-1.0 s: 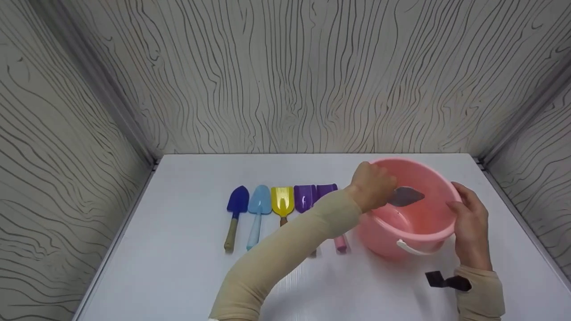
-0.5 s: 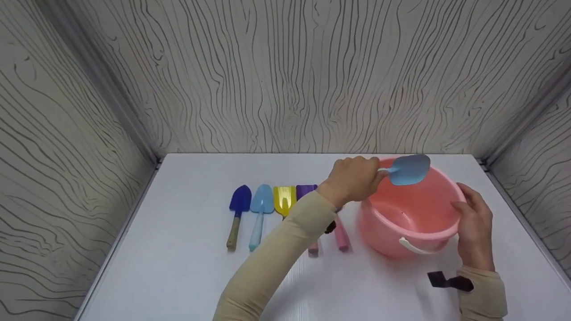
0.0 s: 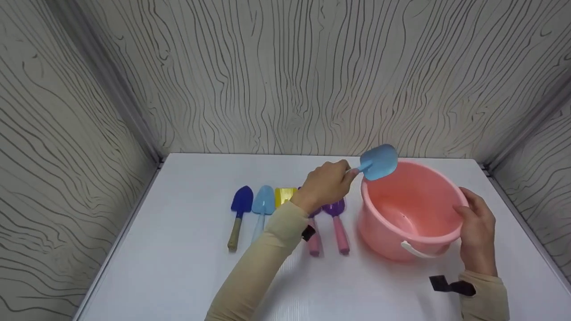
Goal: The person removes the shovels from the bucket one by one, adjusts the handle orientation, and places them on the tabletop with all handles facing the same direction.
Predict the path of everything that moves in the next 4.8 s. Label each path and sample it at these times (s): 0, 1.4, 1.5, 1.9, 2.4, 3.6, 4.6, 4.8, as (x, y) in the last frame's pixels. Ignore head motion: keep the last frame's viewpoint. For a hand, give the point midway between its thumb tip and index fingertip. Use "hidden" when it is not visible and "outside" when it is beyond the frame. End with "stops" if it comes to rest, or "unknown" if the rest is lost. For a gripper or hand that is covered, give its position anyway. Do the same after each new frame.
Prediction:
light blue toy shovel: (364, 168) (298, 186) (292, 187) (275, 193) (257, 193) (225, 199) (216, 210) (217, 210)
left hand: (360, 185) (306, 202) (300, 202) (282, 206) (264, 206) (233, 213) (221, 220) (222, 221)

